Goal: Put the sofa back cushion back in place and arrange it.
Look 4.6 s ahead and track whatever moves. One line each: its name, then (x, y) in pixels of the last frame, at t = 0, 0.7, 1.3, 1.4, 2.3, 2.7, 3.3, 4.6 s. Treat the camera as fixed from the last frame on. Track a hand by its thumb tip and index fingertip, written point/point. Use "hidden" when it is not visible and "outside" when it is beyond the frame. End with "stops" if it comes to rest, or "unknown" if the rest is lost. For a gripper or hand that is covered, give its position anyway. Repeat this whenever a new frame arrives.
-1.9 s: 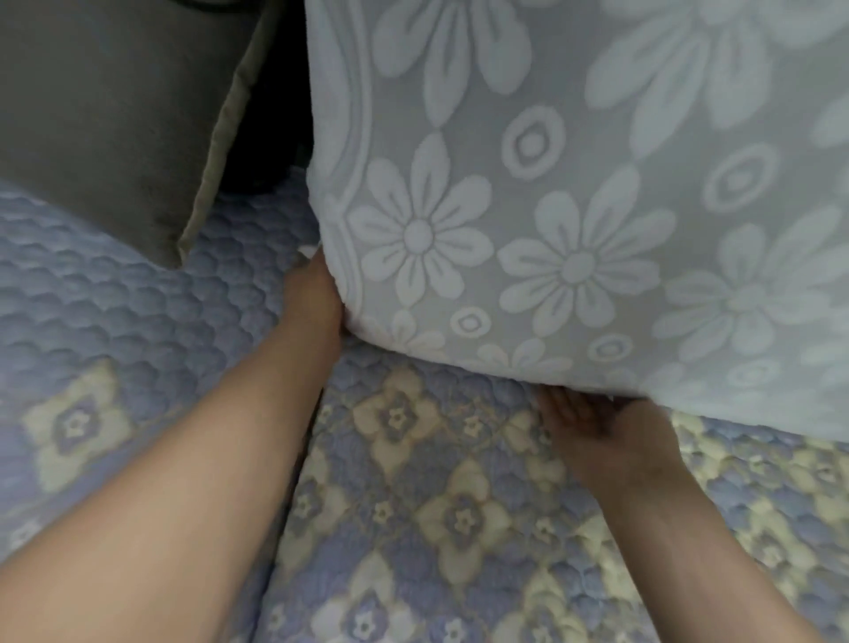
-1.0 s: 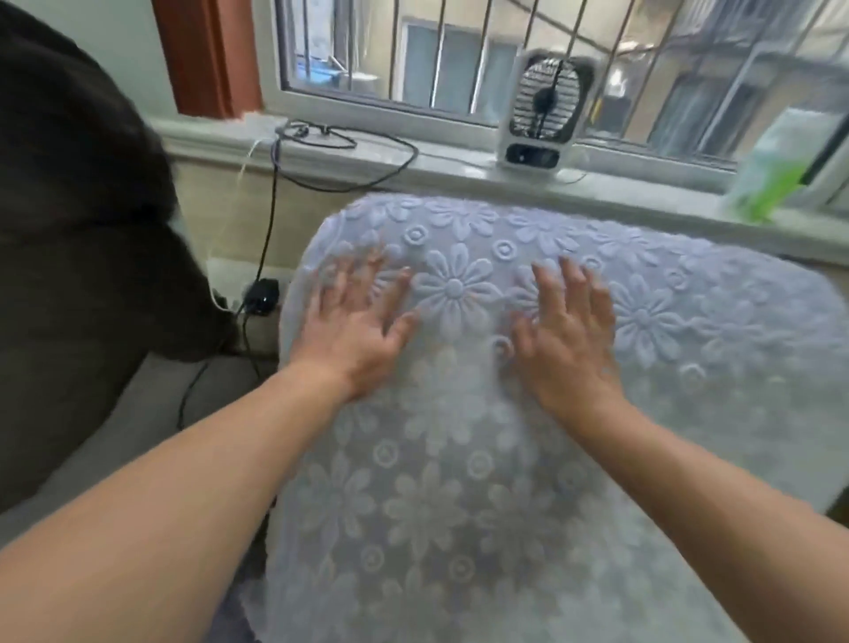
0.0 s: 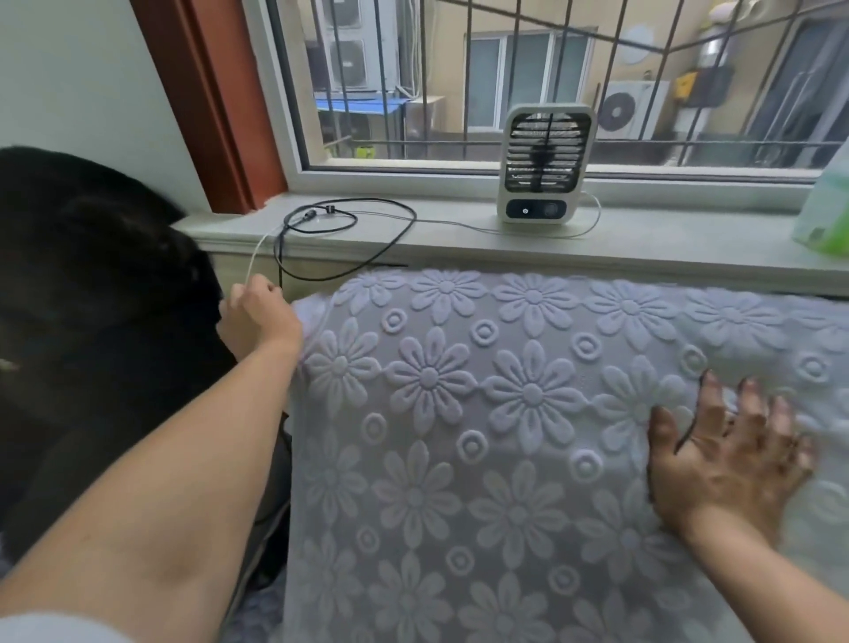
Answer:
back cushion with white floral cover: (570, 491) (526, 481) (511, 478) (512, 470) (529, 496) (527, 530) stops
left hand: (280, 296)/(277, 302) (674, 365)/(649, 322) (665, 357)/(646, 315) (666, 354)/(647, 314) outside outside outside outside
right hand: (663, 412)/(718, 383) outside outside outside outside outside outside outside

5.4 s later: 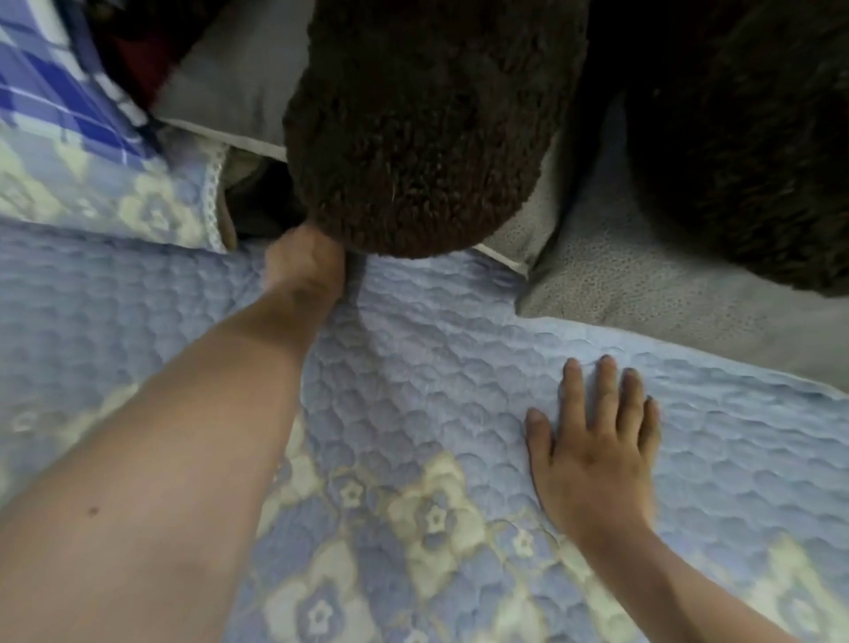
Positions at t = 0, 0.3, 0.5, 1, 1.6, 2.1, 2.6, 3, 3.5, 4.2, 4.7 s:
left hand: (326, 239)/(315, 223) (339, 238)/(313, 229) (523, 343)/(507, 300) (754, 506)/(739, 438) outside outside outside outside unknown
right hand: (538, 415)/(582, 371) (537, 409)/(581, 365) (560, 409)/(578, 361) (808, 520)/(809, 460) outside outside outside outside outside outside unknown

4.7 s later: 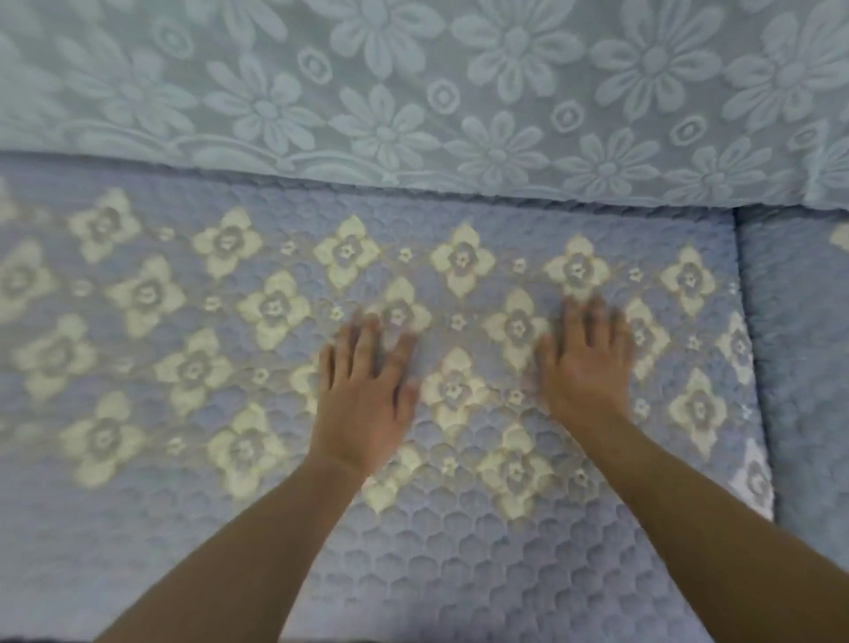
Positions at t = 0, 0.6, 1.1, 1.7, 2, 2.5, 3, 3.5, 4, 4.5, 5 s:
purple quilted seat cover: (318, 384) (318, 384) (178, 323) (117, 318) (104, 322) (65, 330) (32, 330) outside outside outside outside
left hand: (413, 374)/(406, 332) outside outside outside outside outside outside outside outside outside outside
right hand: (544, 333)/(567, 299) (363, 398)/(416, 373) outside outside outside outside outside outside outside outside outside

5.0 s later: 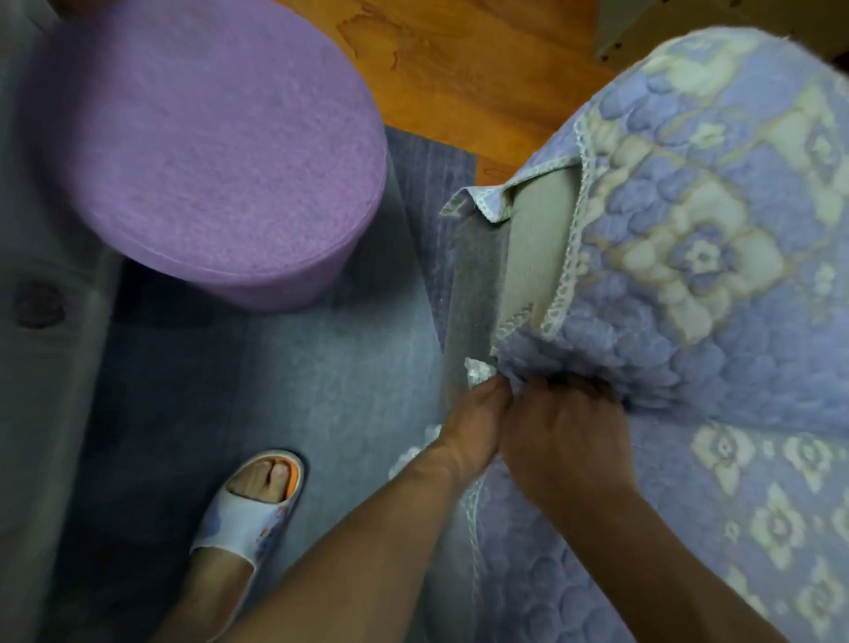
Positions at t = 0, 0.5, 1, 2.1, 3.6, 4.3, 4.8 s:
purple quilted seat cover: (730, 544) (749, 540) (746, 539) (799, 609) outside stops
left hand: (510, 389)/(522, 405) (519, 388)/(537, 379) (517, 390)/(527, 404) (543, 396)/(540, 382) (754, 31)/outside outside outside
right hand: (541, 404)/(543, 437) (519, 392)/(532, 397) (520, 386)/(534, 383) (590, 427)/(611, 388) outside outside outside

